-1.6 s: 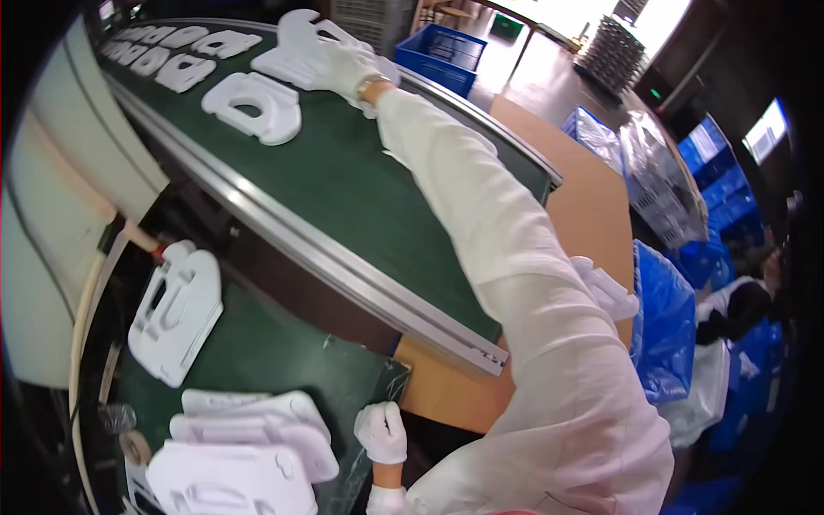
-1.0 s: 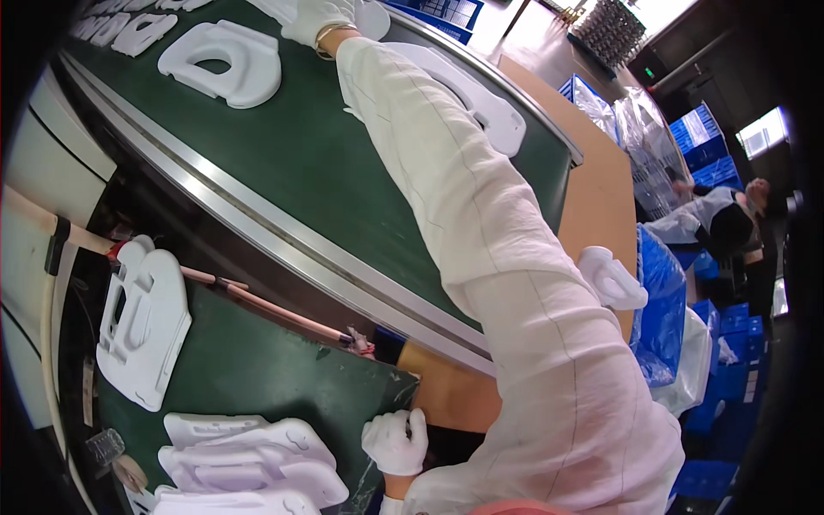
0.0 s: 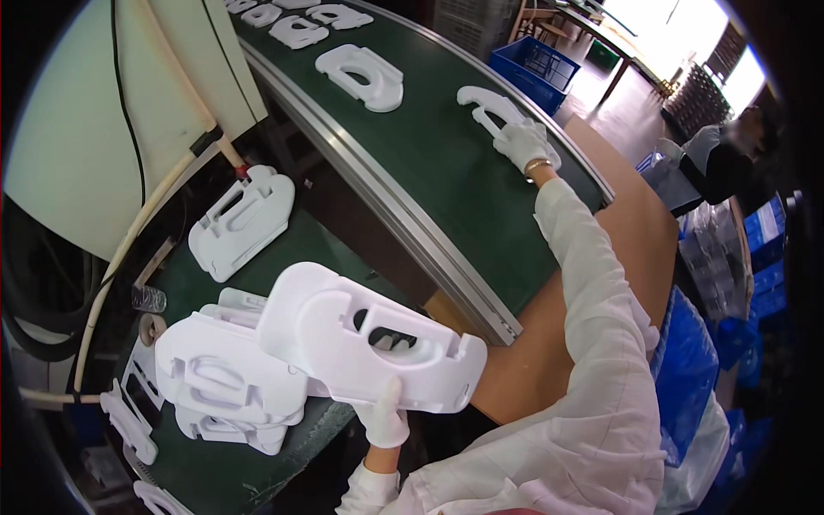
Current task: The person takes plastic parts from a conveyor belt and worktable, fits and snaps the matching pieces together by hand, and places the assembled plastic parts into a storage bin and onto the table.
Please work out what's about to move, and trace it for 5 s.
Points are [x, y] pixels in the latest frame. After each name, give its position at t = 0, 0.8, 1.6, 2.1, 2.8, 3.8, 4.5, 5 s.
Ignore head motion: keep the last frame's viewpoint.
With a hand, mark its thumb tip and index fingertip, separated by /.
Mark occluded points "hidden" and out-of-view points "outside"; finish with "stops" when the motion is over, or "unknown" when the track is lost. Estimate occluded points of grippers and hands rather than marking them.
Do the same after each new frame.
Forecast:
white plastic shell half with handle bar: [507, 122] [378, 78] [493, 349] [509, 376] [437, 393] [413, 486] [466, 386] [438, 438]
white ribbed plastic shell half: [360, 76] [369, 86] [461, 364] [479, 389] [401, 412] [411, 503] [356, 467] [352, 482]
white plastic shell half with oval hole: [384, 345] [385, 380] [261, 474] [220, 436] [228, 472] stops
white ribbed plastic shell half: [360, 341] [352, 365] [263, 479] [220, 441] [232, 477] stops
left hand: [391, 383]/[362, 356] [398, 424]/[378, 405] [262, 498]/[257, 482] [208, 452]/[207, 449] [342, 466]/[361, 430] [391, 500]/[398, 493] [350, 485]/[347, 471] [366, 509]/[351, 502]
right hand: [496, 143]/[505, 141] [373, 106]/[381, 95] [505, 402]/[515, 381] [515, 427]/[512, 393] [495, 420]/[460, 405] [441, 495]/[418, 472] [498, 414]/[467, 402] [453, 437]/[444, 441]

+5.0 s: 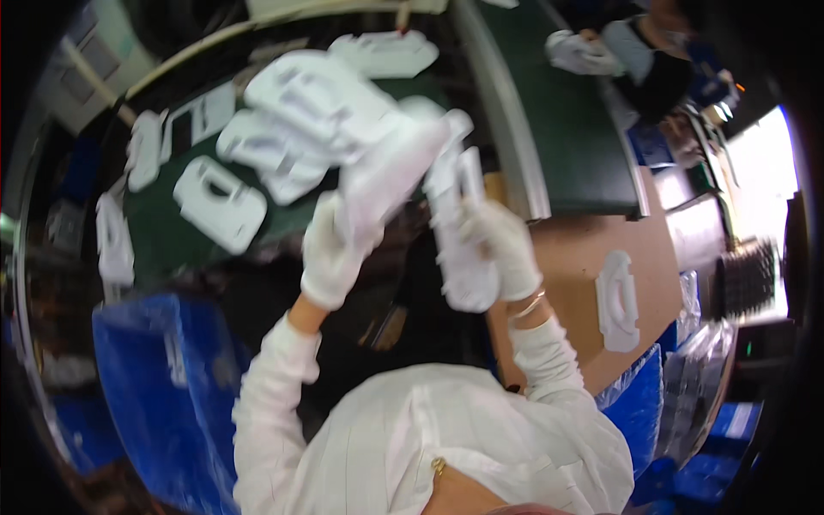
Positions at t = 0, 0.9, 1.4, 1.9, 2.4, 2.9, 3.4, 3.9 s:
white plastic shell half with handle bar: [460, 216] [433, 220] [441, 224] [401, 235] [394, 253] [408, 249] [428, 263] [398, 256]
white ribbed plastic shell half: [389, 174] [407, 221] [388, 230] [377, 238] [359, 253] [362, 257] [374, 254] [366, 262]
left hand: [370, 222]/[361, 209] [427, 253]/[405, 207] [400, 248]/[393, 217] [414, 275]/[394, 229] [380, 269]/[390, 245] [384, 274]/[398, 249] [358, 258]/[390, 248] [378, 286]/[393, 255]
right hand: [477, 209]/[463, 221] [427, 250]/[428, 232] [428, 237]/[430, 224] [393, 235]/[392, 223] [430, 235]/[436, 201] [438, 251]/[449, 218] [457, 264]/[451, 215] [418, 243]/[408, 205]

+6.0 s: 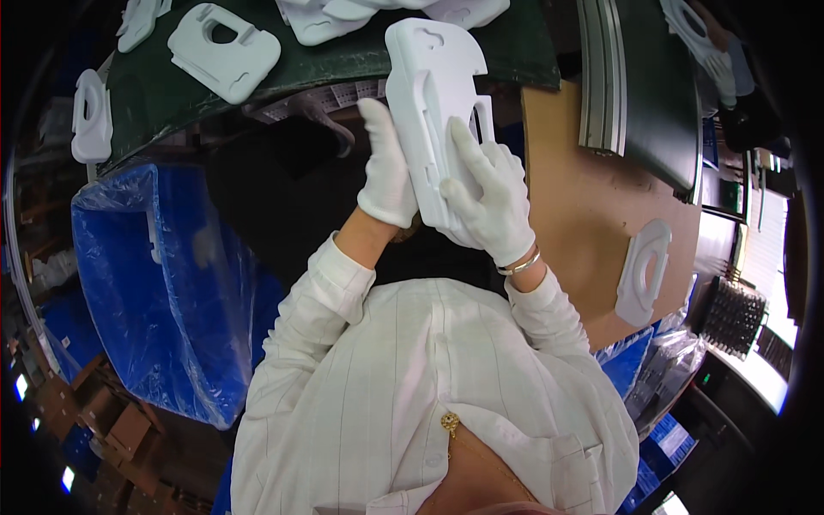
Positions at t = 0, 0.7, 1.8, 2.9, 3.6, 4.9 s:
white plastic shell half with handle bar: [444, 129] [425, 79] [445, 137] [452, 151] [463, 149] [469, 126]
white ribbed plastic shell half: [418, 131] [414, 90] [433, 145] [437, 164] [448, 161] [469, 136]
left hand: [360, 98]/[433, 77] [426, 106]/[422, 72] [349, 40]/[378, 51] [245, 10]/[344, 35] [414, 75]/[409, 84] [464, 134]/[470, 93]
right hand: [448, 184]/[457, 122] [512, 162]/[456, 134] [480, 216]/[502, 174] [495, 206]/[511, 168] [472, 192]/[487, 155] [494, 177]/[508, 148]

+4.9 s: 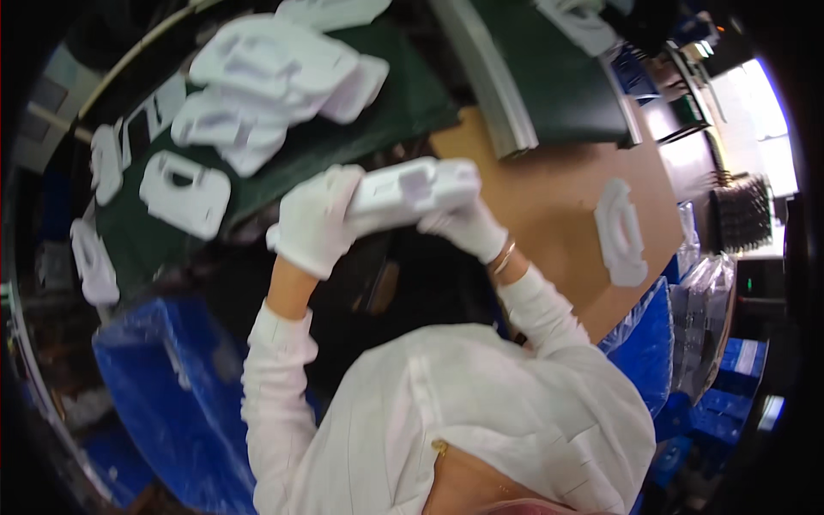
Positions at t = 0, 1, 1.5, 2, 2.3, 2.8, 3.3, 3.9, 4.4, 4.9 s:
white plastic shell half with handle bar: [376, 202] [390, 204] [365, 210] [376, 215] [481, 198] [599, 241] [594, 234] [605, 248] stops
white ribbed plastic shell half: [379, 210] [388, 199] [365, 210] [375, 215] [476, 203] [594, 243] [590, 236] [601, 250] stops
left hand: [374, 210]/[361, 179] [412, 210]/[376, 201] [331, 186]/[344, 188] [355, 181]/[351, 213] [483, 173]/[493, 183] [505, 224]/[514, 237] [495, 224]/[506, 237] [471, 212]/[480, 222] [181, 260]/[185, 251] [234, 277]/[224, 275]
right hand: [416, 231]/[415, 204] [470, 107]/[436, 145] [398, 179]/[376, 193] [420, 205]/[417, 186] [514, 254]/[526, 227] [609, 278]/[620, 263] [610, 270]/[621, 260] [619, 267]/[632, 258] [285, 222]/[264, 195] [198, 214]/[187, 184]

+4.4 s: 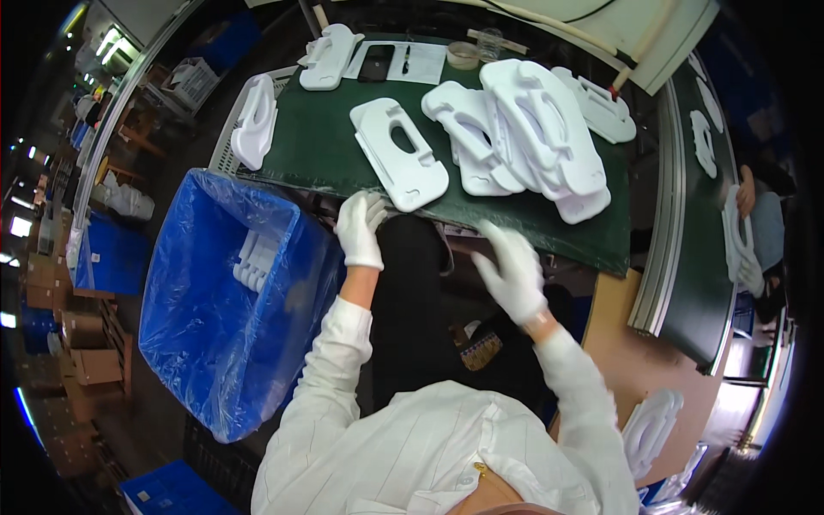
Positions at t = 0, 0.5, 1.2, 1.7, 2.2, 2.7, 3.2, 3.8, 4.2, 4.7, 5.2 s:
white plastic shell half with oval hole: [399, 153] [411, 151] [521, 307] [608, 295] [603, 283] [567, 300] [567, 311] [563, 300] [553, 268] [534, 264] [524, 282]
white ribbed plastic shell half: [397, 157] [408, 154] [503, 294] [510, 296] [557, 268] [544, 299] [545, 308] [547, 297] [544, 274] [524, 269] [513, 288]
left hand: [364, 199]/[369, 193] [391, 250]/[382, 239] [487, 287]/[507, 278] [489, 301]/[483, 280] [547, 268]/[550, 243] [540, 268]/[554, 252] [543, 271]/[556, 256] [566, 298]/[561, 264] [545, 270]/[538, 243] [478, 215]/[502, 209] [491, 212]/[495, 212]
right hand: [485, 257]/[490, 225] [398, 174]/[408, 143] [512, 356]/[500, 303] [591, 327]/[609, 284] [590, 300]/[626, 259] [567, 304]/[592, 267] [571, 298]/[596, 263] [565, 310]/[580, 275] [588, 334]/[585, 306] [527, 341]/[546, 330] [523, 349]/[538, 344]

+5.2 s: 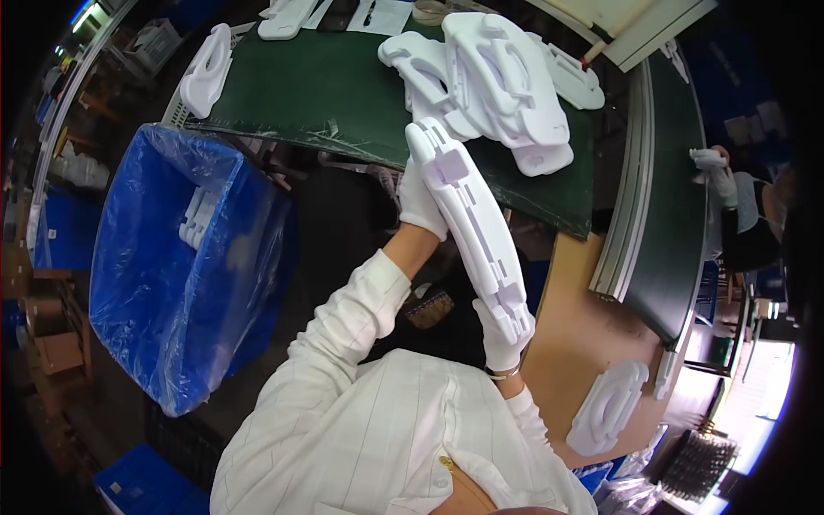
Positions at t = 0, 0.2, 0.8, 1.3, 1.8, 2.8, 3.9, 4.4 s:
white plastic shell half with oval hole: [476, 229] [473, 233] [471, 240] [482, 232] [477, 229] [470, 236] [463, 231] [460, 235]
left hand: [441, 153]/[446, 155] [377, 113]/[427, 131] [377, 96]/[428, 153] [441, 150]/[450, 153] [472, 178]/[468, 169] [529, 281]/[506, 278] [537, 284]/[505, 276] [519, 279]/[504, 276]
right hand: [476, 302]/[492, 296] [495, 301]/[504, 282] [493, 306]/[504, 285] [486, 301]/[506, 290] [480, 301]/[506, 278] [470, 297]/[483, 274] [462, 292]/[478, 270] [463, 290]/[479, 278]

